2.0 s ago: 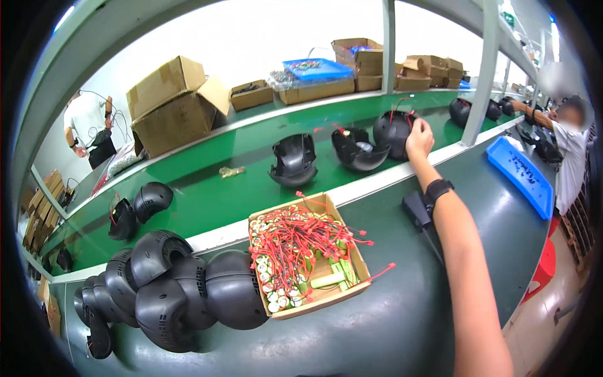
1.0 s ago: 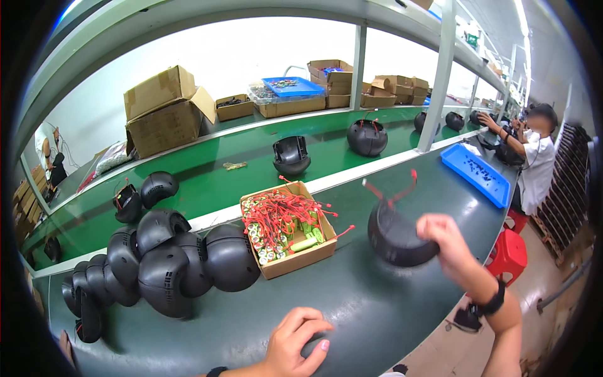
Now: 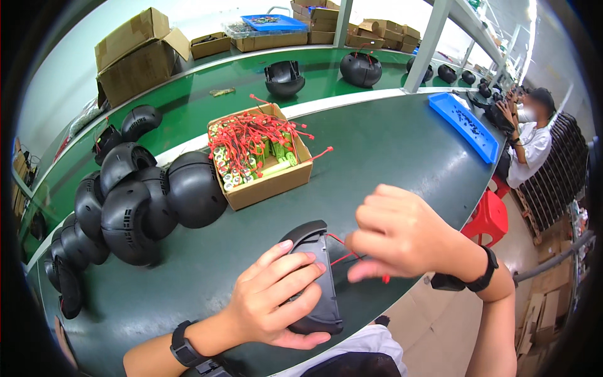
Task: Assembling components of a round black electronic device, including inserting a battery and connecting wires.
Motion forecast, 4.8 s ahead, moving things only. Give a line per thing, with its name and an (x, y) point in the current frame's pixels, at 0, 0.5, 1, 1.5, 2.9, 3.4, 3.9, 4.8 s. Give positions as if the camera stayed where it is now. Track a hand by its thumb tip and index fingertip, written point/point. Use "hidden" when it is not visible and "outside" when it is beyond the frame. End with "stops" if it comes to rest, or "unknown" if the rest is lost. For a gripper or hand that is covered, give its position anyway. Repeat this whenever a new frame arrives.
black half shell with battery and wires: (311, 278) (310, 277) (295, 280) (285, 284) (292, 307) (294, 309) (296, 301) (282, 270)
black plastic half shell cover: (284, 79) (284, 79) (284, 79) (284, 79) (284, 79) (284, 79) (284, 79) (359, 162)
left hand: (330, 327)/(311, 293) (326, 326)/(316, 288) (320, 312)/(303, 297) (286, 315)/(308, 286) (299, 319)/(321, 290) (307, 325)/(326, 294) (306, 331)/(324, 293) (278, 275)/(298, 246)
right hand: (350, 269)/(356, 242) (360, 302)/(366, 299) (332, 244)/(342, 211) (346, 257)/(354, 254) (332, 278)/(324, 247) (333, 282)/(322, 249) (358, 113)/(350, 83) (387, 206)/(387, 206)

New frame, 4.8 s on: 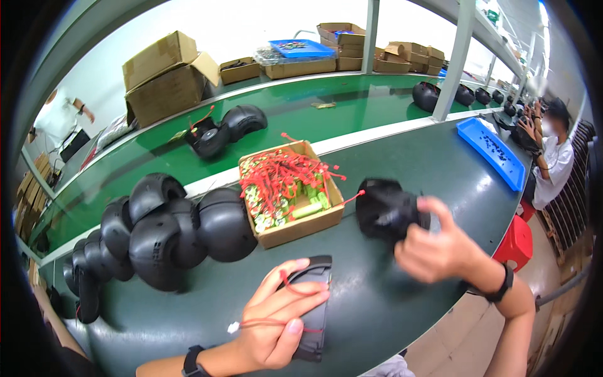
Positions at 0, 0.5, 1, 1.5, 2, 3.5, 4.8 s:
black half shell with battery and wires: (306, 306) (304, 313) (314, 318) (315, 324) (316, 326) (322, 335) (369, 108)
black plastic half shell cover: (388, 212) (362, 315) (368, 326) (364, 331) (361, 331) (366, 340) (393, 109)
left hand: (303, 320)/(324, 292) (295, 326)/(321, 297) (308, 332)/(332, 304) (307, 338)/(334, 312) (308, 343)/(334, 317) (310, 353)/(337, 330) (317, 337)/(291, 345)
right hand: (413, 249)/(413, 249) (367, 355)/(376, 248) (378, 362)/(345, 256) (372, 368)/(334, 267) (380, 330)/(336, 262) (390, 290)/(328, 268) (408, 88)/(398, 92)

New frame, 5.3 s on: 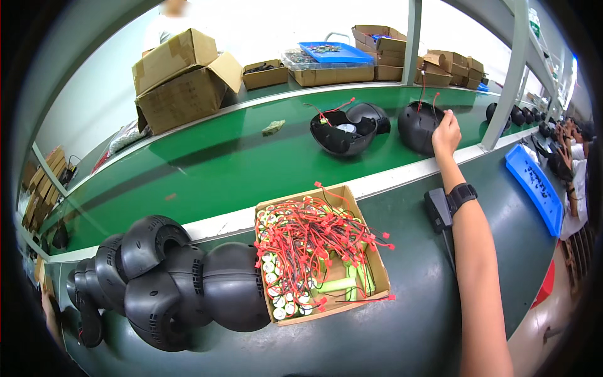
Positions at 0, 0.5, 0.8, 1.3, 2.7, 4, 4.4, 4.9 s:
black half shell with battery and wires: (412, 127) (473, 122) stops
black plastic half shell cover: (431, 130) (478, 126) stops
black half shell with battery and wires: (342, 135) (356, 132) (412, 161) (353, 374) outside outside outside outside
right hand: (447, 111)/(447, 111) (365, 150)/(373, 145) (428, 169)/(428, 175) outside outside/(369, 361) outside outside outside

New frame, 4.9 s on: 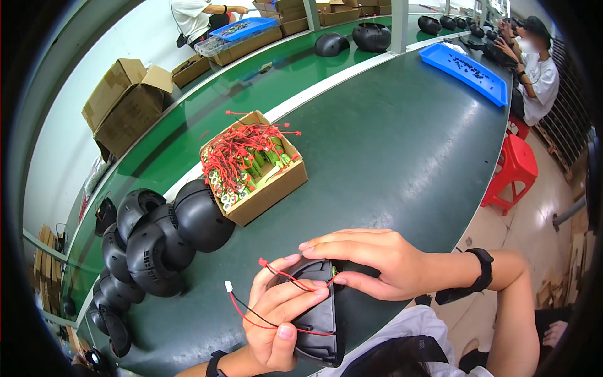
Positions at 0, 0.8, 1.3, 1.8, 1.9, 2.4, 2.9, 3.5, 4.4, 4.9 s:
black half shell with battery and wires: (316, 311) (316, 302) hidden hidden hidden (312, 275) (272, 315) (285, 322) (296, 321) (292, 328)
black plastic half shell cover: (331, 44) (331, 44) (342, 40) (324, 51) (318, 54) (339, 97) (237, 340) (252, 334) (272, 332) (289, 328)
left hand: (292, 327)/(323, 293) (289, 330)/(322, 299) (291, 317)/(312, 297) (308, 289)/(322, 278) (306, 290)/(326, 272) (279, 281)/(300, 252) (235, 320)/(249, 297) (253, 343)/(263, 317) (252, 349)/(272, 316) (255, 354)/(277, 325)
right hand: (339, 277)/(312, 250) (339, 270)/(303, 226) (334, 54)/(342, 35) (312, 50)/(327, 35) (308, 63)/(317, 45) (385, 160)/(355, 78) (268, 283)/(236, 254) (274, 281)/(248, 264) (307, 319)/(259, 266) (296, 307)/(249, 275)

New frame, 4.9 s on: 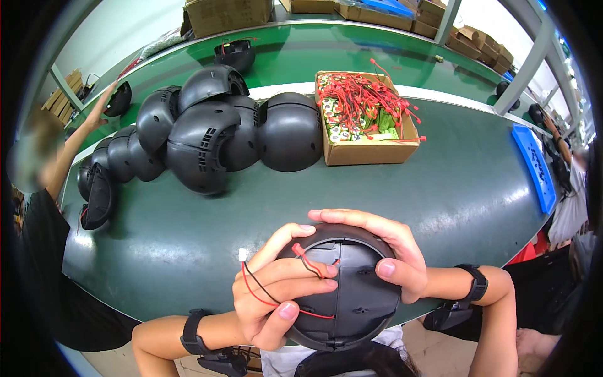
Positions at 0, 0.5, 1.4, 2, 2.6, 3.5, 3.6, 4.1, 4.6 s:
black half shell with battery and wires: (313, 287) (325, 273) (392, 51) (393, 45) stops
black plastic half shell cover: (369, 287) (365, 280) (418, 56) stops
black half shell with battery and wires: (235, 55) (235, 55) (235, 55) (235, 55) (273, 39) (303, 252) (301, 249) (301, 250) (289, 256)
left hand: (294, 304)/(330, 279) (316, 293)/(338, 264) (321, 266)/(304, 285) (331, 281)/(300, 291) (327, 247)/(314, 254) (310, 283)/(312, 247) (313, 289)/(324, 247) (310, 291)/(314, 253) (313, 290)/(318, 253)
right hand: (375, 269)/(327, 214) (369, 257)/(326, 206) (422, 42)/(424, 42) (385, 13)/outside (298, 46)/(303, 40) (338, 238)/(341, 201) (345, 239)/(344, 216) (335, 281)/(336, 269) (319, 274)/(335, 269)

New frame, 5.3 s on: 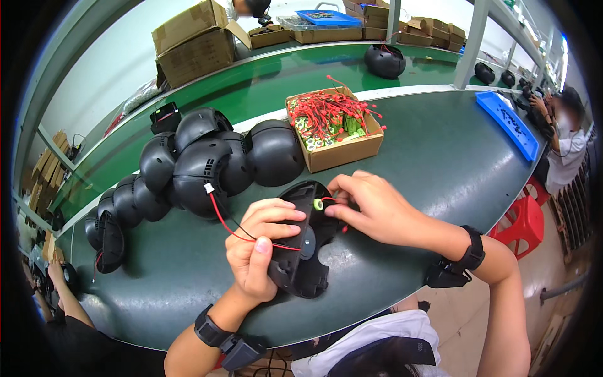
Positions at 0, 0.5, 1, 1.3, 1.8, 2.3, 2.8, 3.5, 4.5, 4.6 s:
black half shell with battery and wires: (303, 240) (313, 251) (321, 247) (320, 254) (319, 253) (317, 251) (315, 255) (274, 248) (278, 242) (281, 243)
black plastic half shell cover: (203, 126) (203, 126) (203, 126) (203, 126) (203, 126) (203, 126) (203, 126) (206, 130) (353, 235) (354, 234)
left hand: (271, 241)/(297, 230) (306, 266)/(329, 242) (297, 274)/(326, 244) (290, 289)/(325, 253) (294, 254)/(325, 235) (291, 251)/(323, 230) (296, 253)/(332, 235) (296, 242)/(310, 226) (282, 237)/(302, 220) (283, 239)/(303, 222)
right hand: (334, 219)/(330, 200) (350, 230)/(350, 222) (357, 178)/(357, 184) (345, 210)/(349, 206) (338, 233)/(309, 197) (339, 232)/(313, 199) (339, 231)/(312, 201) (235, 127)/(187, 128) (372, 255)/(370, 190) (365, 239)/(359, 177)

